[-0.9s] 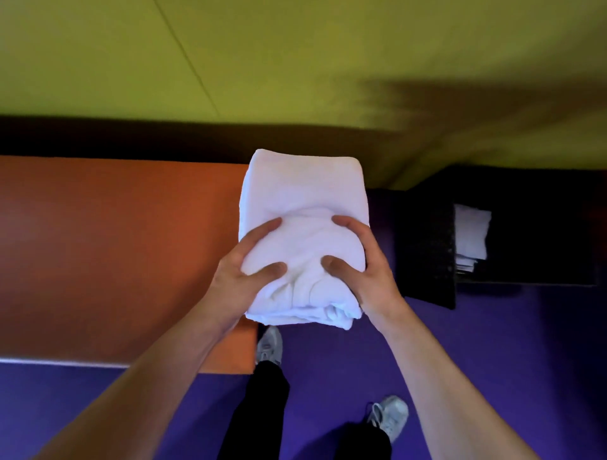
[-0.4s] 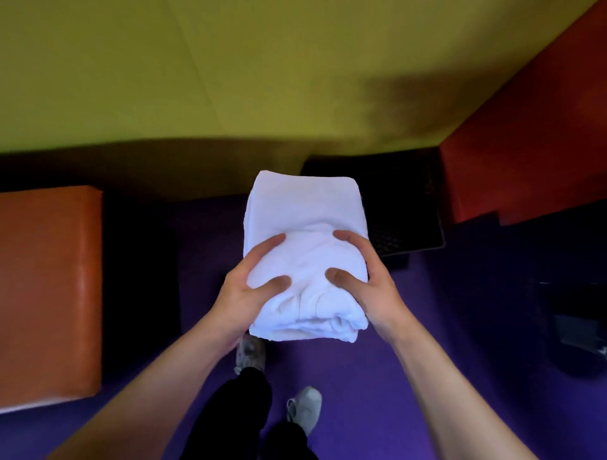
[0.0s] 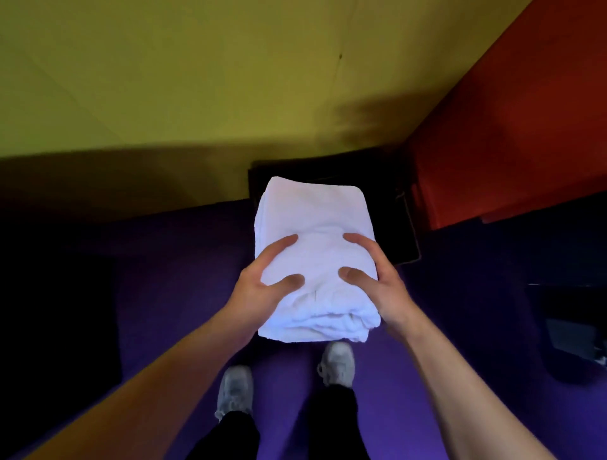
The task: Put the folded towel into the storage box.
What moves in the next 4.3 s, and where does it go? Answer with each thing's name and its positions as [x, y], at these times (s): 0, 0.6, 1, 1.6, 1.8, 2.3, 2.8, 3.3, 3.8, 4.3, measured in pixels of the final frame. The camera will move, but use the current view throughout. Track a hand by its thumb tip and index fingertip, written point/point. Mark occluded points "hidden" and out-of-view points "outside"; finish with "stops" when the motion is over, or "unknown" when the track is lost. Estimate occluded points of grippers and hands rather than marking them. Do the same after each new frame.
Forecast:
folded white towel: [316, 259] [365, 225] [360, 224] [355, 227] [354, 234] stops
brown woven box lid: [257, 229] [257, 229] [257, 229] [257, 229] [257, 229] [257, 229] [247, 268] [265, 259] [269, 254] [285, 259]
left hand: [302, 277]/[300, 239] [357, 231]/[351, 212] [358, 235]/[350, 215] [328, 228]/[324, 207] [314, 233]/[314, 215] [311, 233]/[312, 208] [239, 249]/[216, 228] [264, 240]/[259, 215] [275, 245]/[265, 219] [329, 278]/[329, 251]
right hand: [341, 273]/[343, 238] [375, 224]/[373, 207] [371, 226]/[369, 207] [366, 237]/[365, 213] [342, 235]/[341, 203] [346, 244]/[344, 206] [344, 243]/[344, 208] [351, 246]/[353, 215] [318, 201]/[315, 204] [348, 205]/[349, 203]

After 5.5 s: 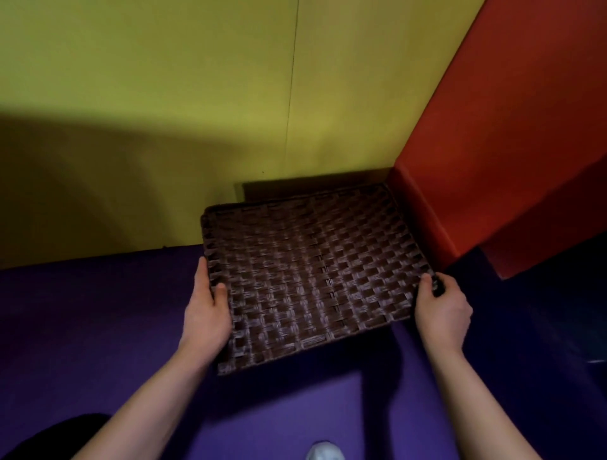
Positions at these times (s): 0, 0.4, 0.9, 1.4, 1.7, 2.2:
brown woven box lid: [316, 273] [316, 266] [325, 256] [323, 253] [319, 257] [326, 243]
left hand: [221, 279]/[203, 254] [223, 265]/[214, 240] [226, 262]/[225, 237] [227, 251]/[221, 228] [223, 255]/[217, 231] [241, 210]/[240, 181]
right hand: [428, 276]/[435, 274] [429, 274]/[433, 267] [433, 272]/[443, 266] [425, 266]/[436, 260] [423, 267]/[436, 260] [360, 216]/[363, 179]

